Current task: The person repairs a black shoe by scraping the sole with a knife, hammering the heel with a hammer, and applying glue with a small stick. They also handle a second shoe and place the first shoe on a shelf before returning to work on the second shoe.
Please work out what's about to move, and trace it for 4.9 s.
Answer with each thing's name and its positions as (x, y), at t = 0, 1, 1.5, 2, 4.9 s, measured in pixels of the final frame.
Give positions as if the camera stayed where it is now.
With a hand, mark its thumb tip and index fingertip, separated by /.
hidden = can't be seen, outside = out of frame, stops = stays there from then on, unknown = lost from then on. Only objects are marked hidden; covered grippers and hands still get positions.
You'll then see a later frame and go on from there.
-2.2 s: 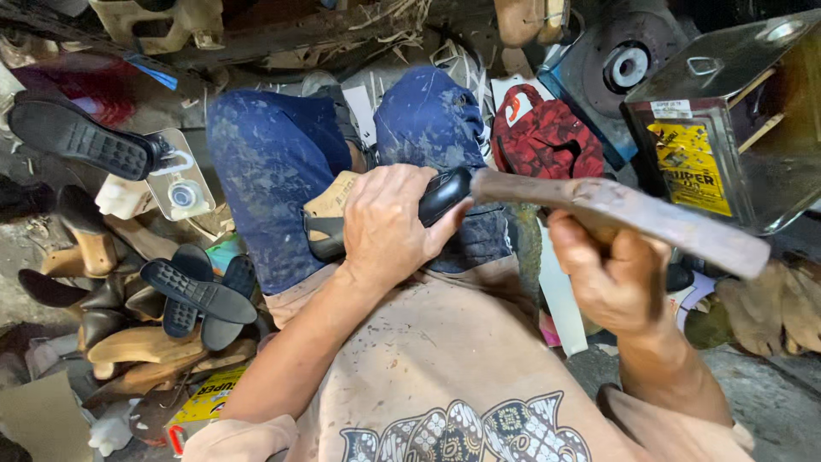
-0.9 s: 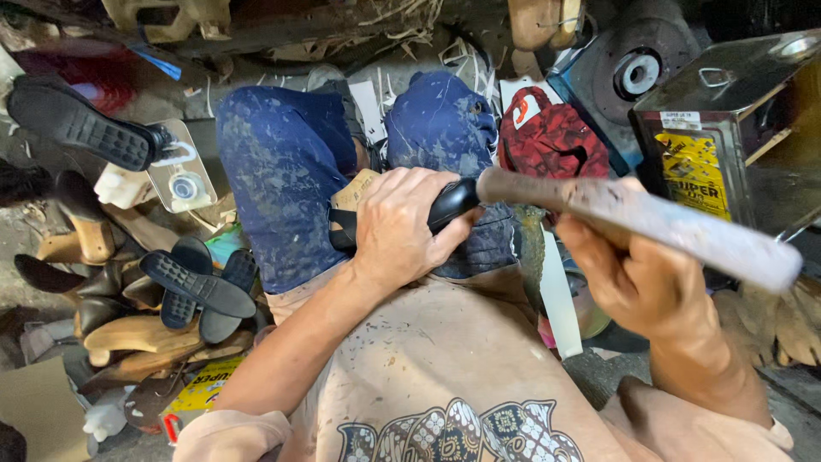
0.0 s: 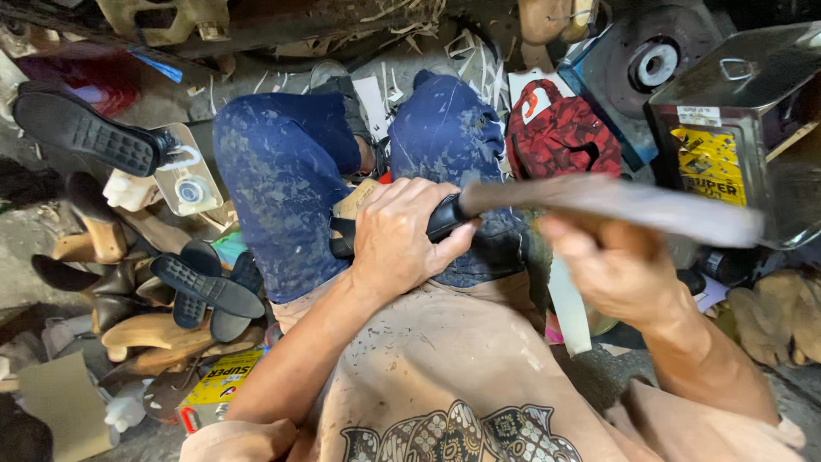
black shoe on a wooden last: (404, 225) (426, 249) (394, 290) (371, 289) hidden
cobbler's hammer with wooden handle: (605, 216) (590, 193) (594, 397) (520, 338) outside
left hand: (473, 222)/(458, 199) (469, 275)/(461, 227) (425, 311)/(416, 265) (387, 313)/(391, 263) (338, 208)/(329, 185)
right hand: (560, 221)/(575, 205) (562, 193)/(568, 236) (570, 339)/(570, 317) (503, 303)/(502, 266) unknown

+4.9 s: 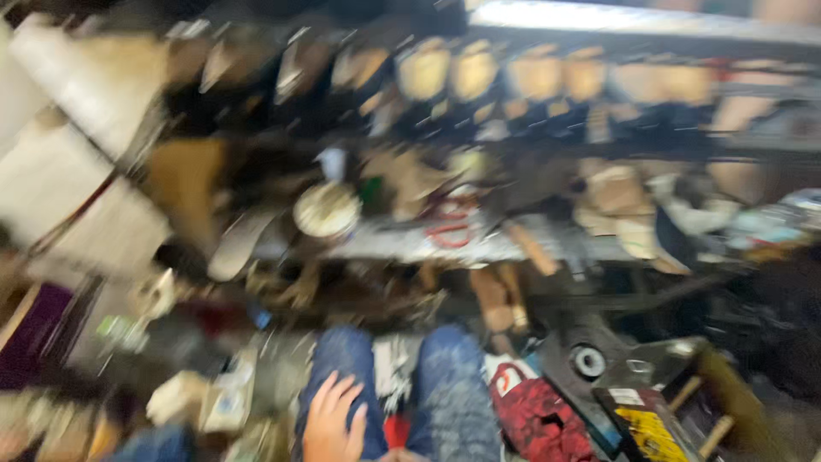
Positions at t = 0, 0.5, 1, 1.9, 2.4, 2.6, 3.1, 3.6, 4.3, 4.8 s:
black shoe with pale exposed insole: hidden hidden outside (446, 308) (371, 418) (393, 412) (406, 409) stops
flat steel knife: hidden hidden hidden hidden hidden hidden hidden hidden (575, 225) (604, 304)
left hand: (361, 409)/(360, 388) (303, 386)/(304, 368) (374, 380)/(366, 360) (303, 406)/(320, 325) (384, 396)/(377, 354) (405, 391)/(395, 349) (396, 363)/(378, 320) (374, 316)/(373, 295) (403, 262)/(405, 244) (297, 255)/(286, 247)

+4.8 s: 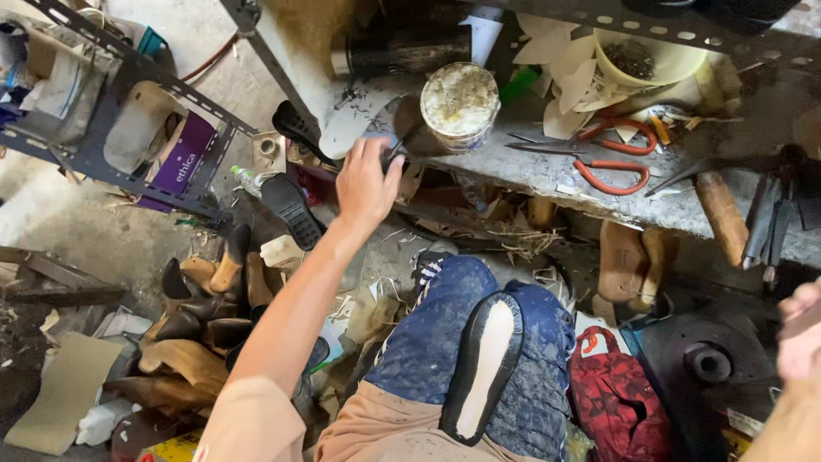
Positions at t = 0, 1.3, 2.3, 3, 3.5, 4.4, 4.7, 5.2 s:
flat steel knife: (802, 321) (518, 445) outside outside outside (590, 379) (545, 376) (534, 361)
thin dark sharpening stick: (395, 149) (462, 432) outside (474, 447) (458, 391) hidden hidden hidden
left hand: (401, 157)/(390, 144) (422, 450)/(424, 441) outside (442, 460)/(424, 458) (416, 400)/(418, 408) (494, 300)/(489, 262) (520, 351)/(517, 309) (487, 297)/(528, 300)
right hand: outside (509, 454)/(519, 454) outside outside outside (586, 393)/(579, 386) (551, 386)/(540, 385) (539, 368)/(528, 381)

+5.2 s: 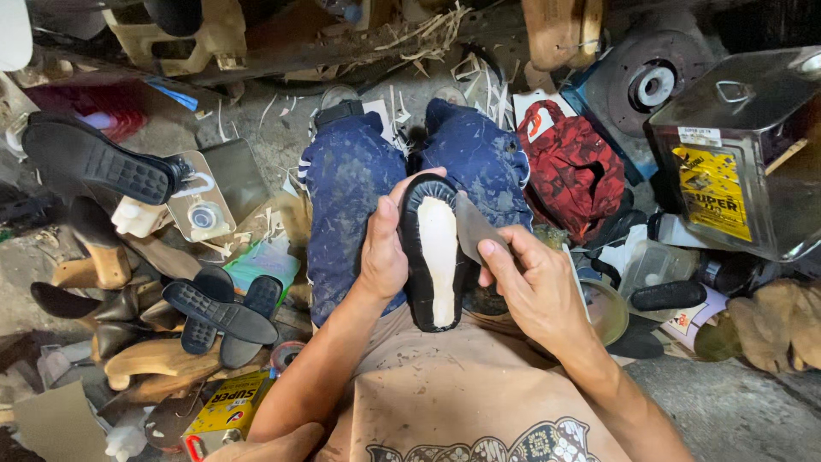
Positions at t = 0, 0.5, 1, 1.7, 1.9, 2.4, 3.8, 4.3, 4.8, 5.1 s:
black shoe with pale exposed insole: (435, 253) (437, 249) (440, 245) (439, 251) (444, 253) (442, 256) (414, 284) (397, 283) (393, 302) (420, 305)
flat steel knife: (481, 236) (482, 227) (475, 208) (474, 207) (456, 185) (473, 205) (419, 302) (400, 297) (501, 223) (639, 205)
left hand: (389, 198)/(446, 166) (388, 201)/(443, 170) (391, 198)/(444, 170) (388, 209)/(451, 184) (387, 203)/(449, 179) (367, 218)/(455, 188) (316, 264)/(383, 220) (305, 274)/(369, 224) (285, 281)/(363, 247) (388, 317)/(388, 247)
right hand: (489, 244)/(482, 262) (491, 243)/(490, 261) (486, 221)/(488, 237) (484, 211)/(497, 228) (477, 190)/(493, 196) (481, 206)/(501, 199) (440, 337)/(432, 297) (423, 333)/(408, 294) (508, 258)/(506, 221) (628, 232)/(619, 208)

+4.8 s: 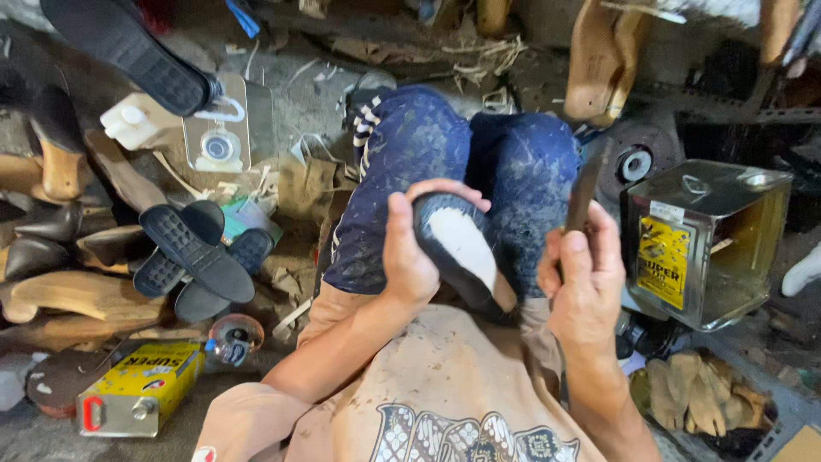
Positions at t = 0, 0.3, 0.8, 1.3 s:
black shoe with pale exposed insole: (464, 254) (484, 269) (474, 245) (479, 245)
flat steel knife: (581, 205) (685, 221) (527, 223) (525, 223)
left hand: (384, 201)/(463, 191) (475, 260)/(469, 203) (489, 268)/(474, 213) (494, 277)/(479, 226)
right hand: (581, 236)/(582, 206) (671, 241)/(665, 222) (529, 238)/(518, 253) (528, 238)/(527, 259)

